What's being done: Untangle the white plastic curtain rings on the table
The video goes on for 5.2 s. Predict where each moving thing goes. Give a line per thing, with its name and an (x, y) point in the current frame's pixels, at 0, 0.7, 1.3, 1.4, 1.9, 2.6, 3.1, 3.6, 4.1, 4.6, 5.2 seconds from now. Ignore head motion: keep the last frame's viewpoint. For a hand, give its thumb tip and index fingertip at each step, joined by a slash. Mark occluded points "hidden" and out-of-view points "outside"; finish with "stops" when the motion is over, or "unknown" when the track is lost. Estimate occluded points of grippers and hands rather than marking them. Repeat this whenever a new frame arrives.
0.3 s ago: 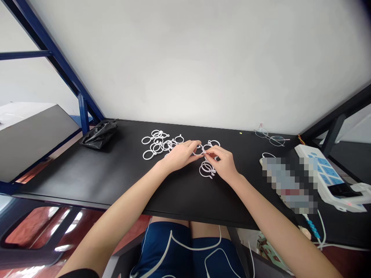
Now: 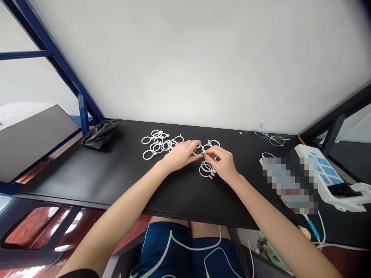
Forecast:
white plastic curtain ring: (198, 150) (197, 150) (192, 143) (190, 142) (185, 141) hidden hidden hidden hidden hidden hidden
left hand: (202, 156)/(201, 146) (203, 155)/(202, 146) (198, 147)/(196, 139) (196, 145)/(193, 138) (191, 142)/(188, 138) (180, 139)/(176, 138) (174, 145)/(174, 142) (180, 143)/(177, 143) (192, 154)/(195, 156) (195, 159)/(197, 158) (197, 159)/(194, 156)
right hand: (206, 153)/(205, 156) (204, 155)/(203, 157) (203, 154)/(202, 157) (204, 154)/(203, 157) (202, 155)/(203, 159) (196, 162)/(195, 161) (196, 163)/(193, 158) (195, 163)/(194, 162) (197, 161)/(198, 166) (197, 161)/(195, 164) (198, 164)/(192, 155)

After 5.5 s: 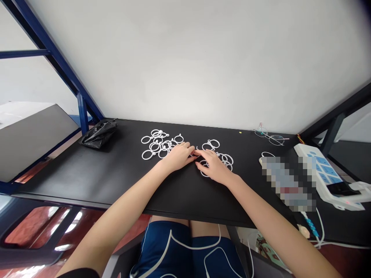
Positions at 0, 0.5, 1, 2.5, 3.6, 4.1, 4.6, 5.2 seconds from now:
white plastic curtain ring: (196, 153) (196, 152) (196, 150) (200, 156) (199, 160) stops
left hand: (196, 156)/(191, 156) (197, 155)/(192, 155) (202, 155)/(195, 154) (211, 155)/(208, 155) (210, 161)/(208, 164) (207, 163)/(207, 165) stops
right hand: (197, 163)/(192, 153) (204, 157)/(195, 155) (205, 153)/(199, 154) (210, 159)/(208, 163) (215, 169)/(209, 172) (213, 170)/(208, 176) stops

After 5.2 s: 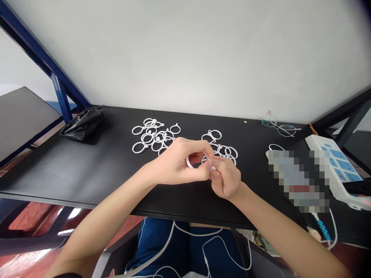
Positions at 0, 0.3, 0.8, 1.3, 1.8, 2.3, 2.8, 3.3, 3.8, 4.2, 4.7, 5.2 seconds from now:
white plastic curtain ring: (196, 161) (174, 128) (168, 130) hidden hidden hidden hidden hidden hidden hidden hidden hidden
white plastic curtain ring: (206, 139) (206, 139) (206, 139) (204, 139) (200, 143) (200, 144) (199, 143) (202, 138) (202, 138) (198, 145) stops
left hand: (210, 162)/(207, 166) (183, 125)/(178, 127) (178, 133)/(170, 130) (177, 131)/(169, 129) (197, 147)/(197, 146) (198, 149)/(196, 152) (197, 148)/(194, 151) (203, 145)/(201, 149) (205, 147)/(205, 147) (202, 148)/(206, 133) (203, 148)/(204, 142) (204, 149)/(200, 145)
right hand: (213, 172)/(206, 179) (239, 141)/(229, 152) (211, 139)/(210, 139) (201, 149)/(199, 146) (205, 150)/(200, 152) (204, 150)/(197, 152) (207, 147)/(198, 147) (208, 142)/(205, 137) (208, 144)/(208, 144) (207, 145)/(204, 148) (209, 146)/(201, 144) (212, 146)/(205, 143)

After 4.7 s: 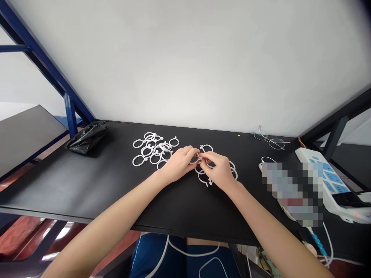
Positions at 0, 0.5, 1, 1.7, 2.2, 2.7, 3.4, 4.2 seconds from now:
left hand: (199, 161)/(200, 155) (200, 162)/(196, 159) (200, 163)/(193, 162) (196, 161)/(197, 159) (201, 159)/(197, 156) (204, 164)/(199, 164) stops
right hand: (204, 159)/(197, 157) (206, 159)/(200, 157) (204, 161)/(200, 158) (200, 161)/(196, 161) (202, 156)/(200, 155) (207, 160)/(210, 170) stops

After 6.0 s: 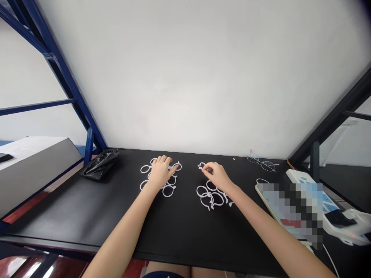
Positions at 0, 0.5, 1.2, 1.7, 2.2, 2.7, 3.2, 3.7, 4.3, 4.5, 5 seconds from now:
white plastic curtain ring: (205, 168) (202, 176) (196, 178) (199, 182) (199, 188) (192, 183) (191, 185) (190, 186) (189, 186) stops
left hand: (177, 164)/(172, 163) (205, 188)/(204, 168) (203, 184)/(200, 171) (205, 189)/(204, 178) (200, 181)/(202, 186) (195, 171)/(197, 179) (193, 177)/(198, 184) (189, 178)/(194, 189) (186, 175)/(195, 187) (186, 176)/(194, 181) (188, 177)/(192, 184)
right hand: (203, 170)/(204, 174) (203, 177)/(206, 176) (205, 176)/(204, 176) (209, 183)/(207, 187) (205, 187)/(204, 189) (200, 190)/(198, 187) (198, 192)/(199, 193) (198, 195)/(200, 198) (196, 194)/(196, 198) stops

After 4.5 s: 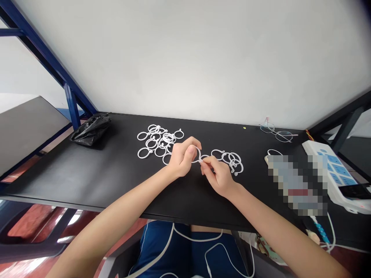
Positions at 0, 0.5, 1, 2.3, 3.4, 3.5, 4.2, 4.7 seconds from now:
white plastic curtain ring: (194, 155) (194, 154) (192, 154) (192, 154) (184, 143) (179, 142) (177, 141) (182, 142)
left hand: (192, 145)/(201, 152) (195, 146)/(198, 154) (193, 143)/(197, 154) (192, 139)/(197, 156) (192, 136)/(187, 148) (185, 136)/(179, 145) (180, 139)/(178, 137) (187, 141)/(187, 141)
right hand: (203, 165)/(202, 168) (201, 164)/(202, 166) (202, 164)/(200, 166) (200, 165)/(200, 169) (215, 152)/(213, 158) (223, 146)/(220, 153) (209, 157)/(204, 155) (210, 157)/(204, 156)

